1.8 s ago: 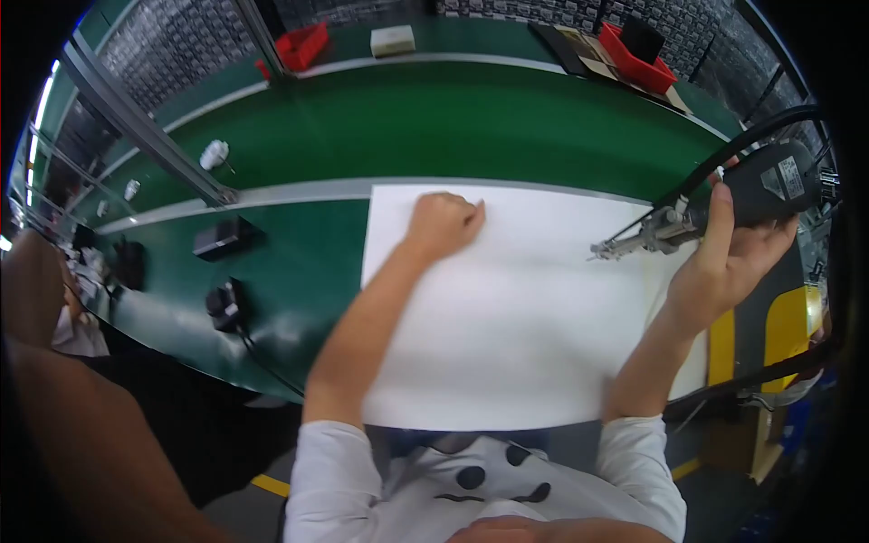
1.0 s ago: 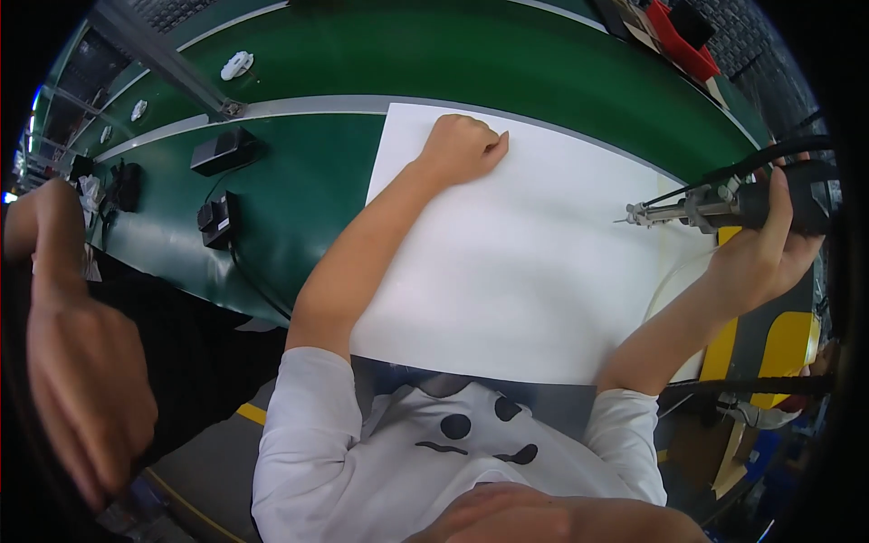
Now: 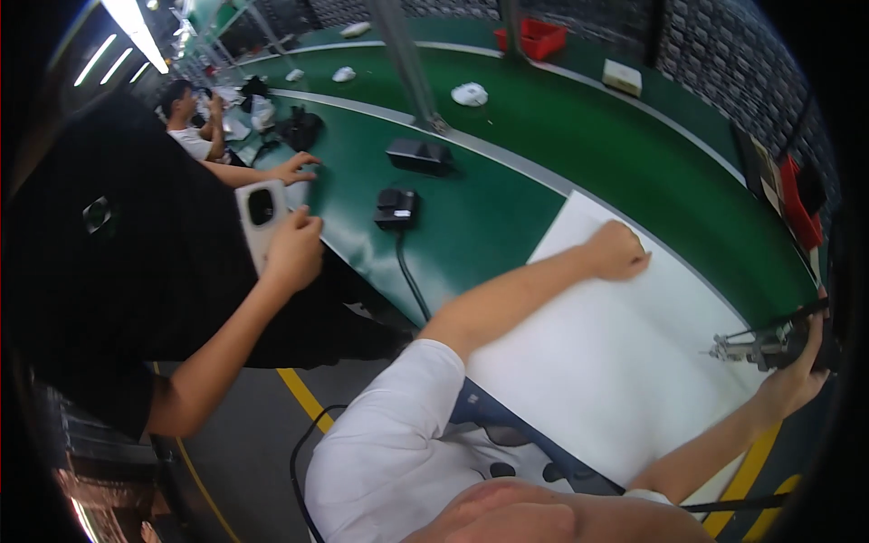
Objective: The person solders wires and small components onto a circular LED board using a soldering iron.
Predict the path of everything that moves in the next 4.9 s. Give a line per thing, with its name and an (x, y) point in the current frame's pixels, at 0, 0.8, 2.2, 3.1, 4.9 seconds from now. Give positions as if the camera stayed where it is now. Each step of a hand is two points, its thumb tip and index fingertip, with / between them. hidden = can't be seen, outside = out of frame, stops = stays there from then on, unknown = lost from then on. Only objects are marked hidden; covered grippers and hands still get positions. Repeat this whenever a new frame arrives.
black electric screwdriver: (785, 345) (793, 343) (802, 344) (813, 339) (789, 336)
round white part with wire: (470, 95) (470, 95) (532, 110) (665, 299) (679, 311)
left hand: (647, 256)/(628, 261) (643, 250)/(622, 255) (520, 123)/(509, 96) (610, 264)/(600, 262) (632, 337)/(658, 320)
right hand: (815, 323)/(818, 303) (821, 311)/(835, 292) (819, 318)/(827, 293) (821, 311)/(824, 290) (823, 306)/(829, 287)

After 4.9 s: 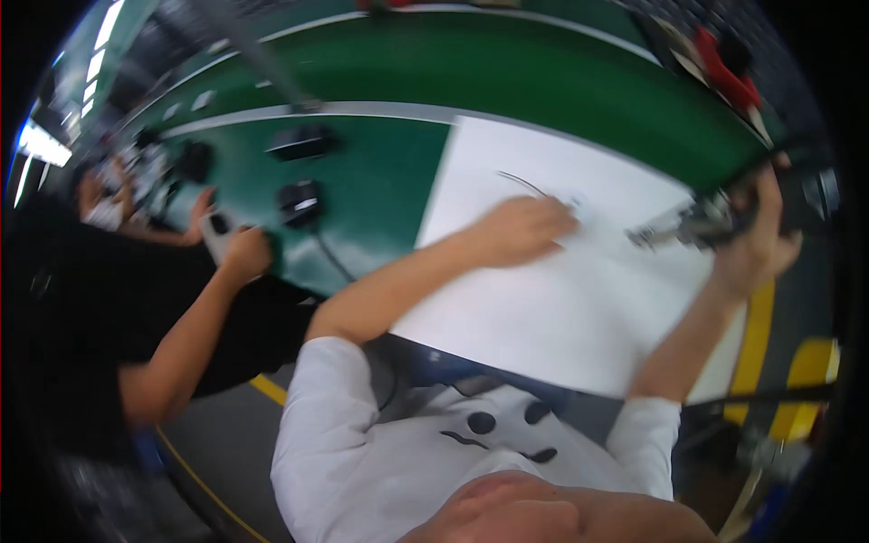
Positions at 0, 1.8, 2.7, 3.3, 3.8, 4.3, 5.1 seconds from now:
black electric screwdriver: (733, 210) (755, 220) (770, 223) (730, 208) (723, 201) (714, 189) (770, 233)
round white part with wire: (568, 212) (588, 227) (592, 224) (586, 226) stops
left hand: (558, 246)/(578, 222) (574, 261)/(593, 238) (579, 259)/(603, 236) (573, 262)/(590, 239) (573, 261)/(595, 237) (570, 260)/(594, 235) (567, 261)/(587, 237)
right hand: (769, 171)/(772, 150) (818, 199)/(781, 141) (814, 216)/(803, 174) (759, 159)/(743, 150) (750, 152)/(734, 141) (752, 150)/(738, 139) unknown

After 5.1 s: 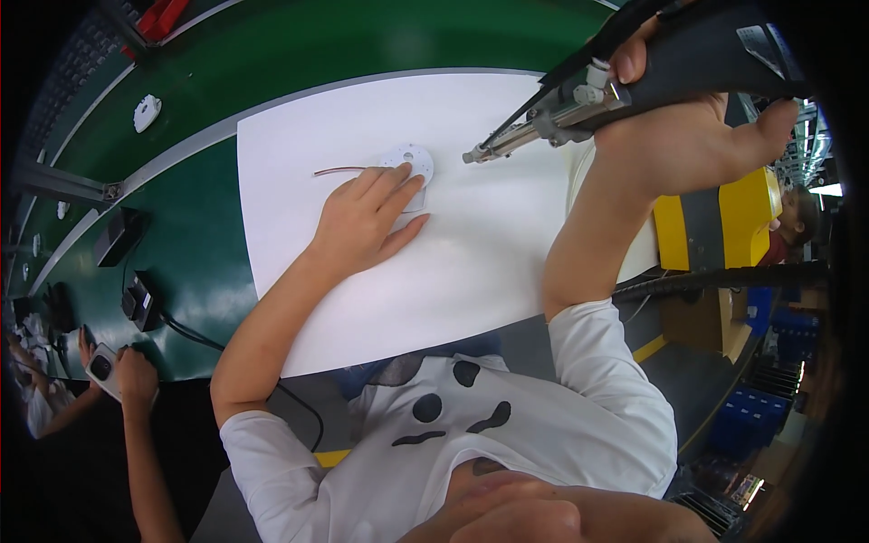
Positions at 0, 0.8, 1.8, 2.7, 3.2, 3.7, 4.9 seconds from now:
black electric screwdriver: (649, 81) (617, 86) (589, 80) (589, 71) (562, 67) (532, 61) (557, 51)
round white part with wire: (407, 171) (368, 179) (383, 176) (404, 158) (403, 156) (393, 157) (447, 161)
left hand: (413, 214)/(420, 179) (402, 216)/(411, 186) (416, 191)/(415, 173) (419, 215)/(420, 186) (420, 213)/(419, 187) (417, 213)/(421, 186) (430, 220)/(448, 197)
right hand: (780, 136)/(687, 9) (795, 169)/outside (640, 9)/(585, 23) outside outside outside outside

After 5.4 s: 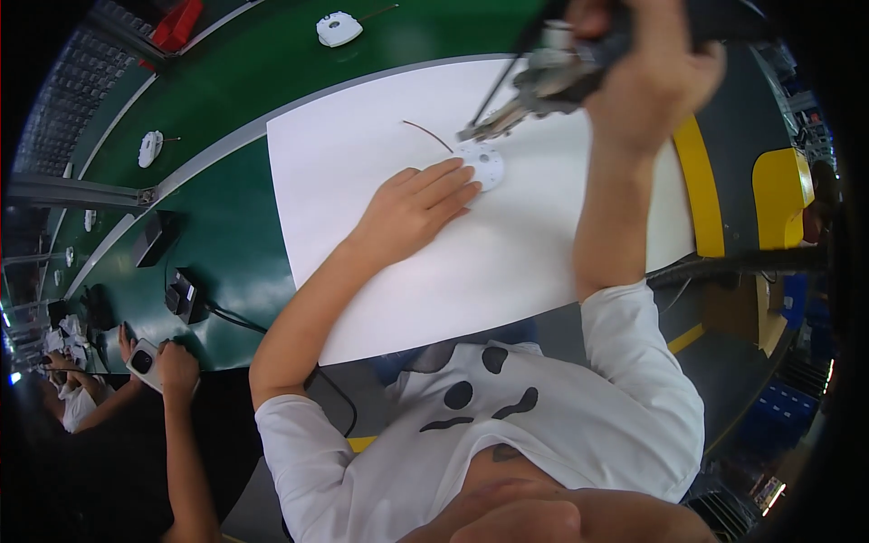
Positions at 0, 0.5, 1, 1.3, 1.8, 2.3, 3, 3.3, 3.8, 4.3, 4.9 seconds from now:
black electric screwdriver: (604, 48) (693, 61) (669, 58) (651, 62) (631, 64) (573, 38) (578, 36) (605, 32) (558, 42) (545, 42) (645, 41)
round white part with wire: (478, 167) (326, 24) (343, 14) stops
round white part with wire: (338, 29) (338, 29) (398, 68) (409, 127) (419, 142) (440, 138) (438, 147) (451, 160) (451, 159) (446, 158) (343, 18)
round white part with wire: (149, 148) (149, 148) (149, 148) (149, 148) (149, 148) (149, 148) (149, 148) (149, 148) (149, 148) (149, 148) (266, 57)
left hand: (454, 205)/(469, 185) (322, 45)/(312, 26) (375, 67)/(366, 62) (381, 147)/(378, 149) (421, 185)/(427, 152) (451, 188)/(457, 154) (444, 192)/(453, 165) (446, 206)/(463, 186) (447, 207)/(464, 184) (447, 203)/(462, 183) (280, 60)/(266, 49)
right hand: outside (721, 7)/outside outside (691, 1)/outside outside outside outside outside outside outside outside

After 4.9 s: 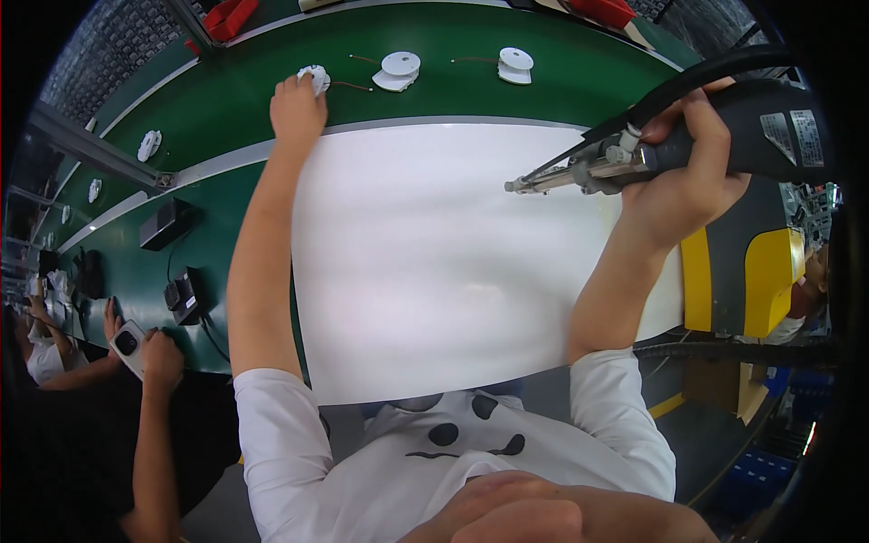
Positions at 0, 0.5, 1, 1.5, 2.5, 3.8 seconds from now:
black electric screwdriver: (672, 149) (649, 153) (623, 148) (601, 155) (622, 154) (681, 152)
round white part with wire: (314, 80) (446, 192) (466, 212) (447, 214) (456, 235) (449, 76)
left hand: (323, 84)/(313, 70) (411, 198)/(403, 183) (454, 253)/(467, 223) (453, 252)/(471, 223) (457, 267)/(475, 247) (263, 101)/(253, 78)
right hand: (692, 95)/(692, 76) (667, 99)/(653, 72) (643, 73)/(635, 57) (619, 69)/(609, 58) (654, 82)/(629, 63) (717, 105)/(689, 91)

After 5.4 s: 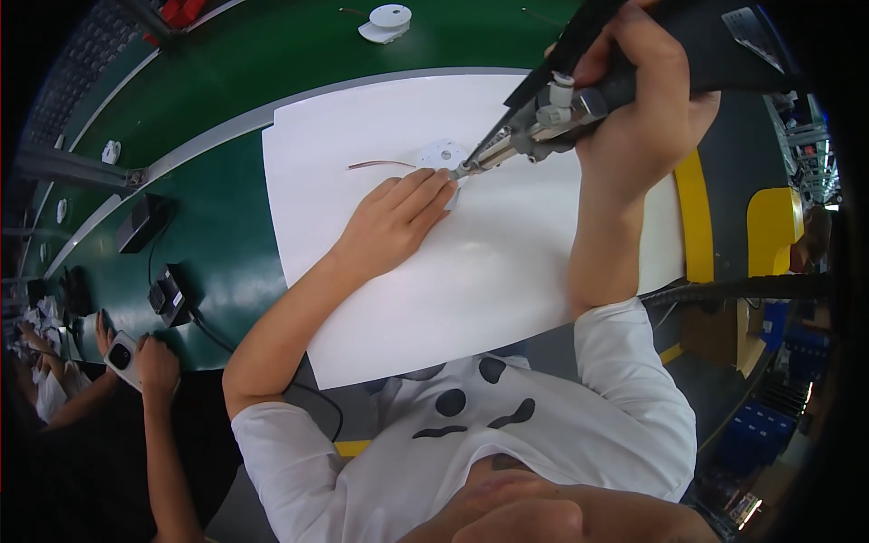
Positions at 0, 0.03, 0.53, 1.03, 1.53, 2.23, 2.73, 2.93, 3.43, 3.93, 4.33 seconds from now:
black electric screwdriver: (618, 92) (612, 91) (652, 79) (619, 86) (587, 71) (689, 93) (677, 98) (676, 97) (668, 103) (667, 123) (637, 116)
round white part with wire: (443, 164) (442, 167) (459, 179) (466, 181) (472, 181) (280, 45) (312, 12) stops
round white part with wire: (110, 152) (110, 152) (110, 152) (110, 152) (110, 152) (110, 152) (146, 115) (160, 95) (439, 156) (462, 174) (454, 169)
left hand: (438, 212)/(453, 184) (438, 212)/(453, 184) (444, 218)/(461, 197) (444, 217)/(466, 198) (441, 216)/(463, 195) (305, 70)/(300, 44) (158, 129)/(152, 122) (162, 113)/(158, 112) (393, 169)/(395, 146) (437, 218)/(458, 193) (440, 215)/(457, 190)
right hand: outside outside (693, 23)/(670, 1) (647, 8)/outside (676, 43)/(652, 23) (711, 46)/(682, 12) (699, 39)/(682, 16) (700, 41)/(681, 11) (713, 55)/(692, 26) (705, 24)/(672, 10) (665, 8)/outside

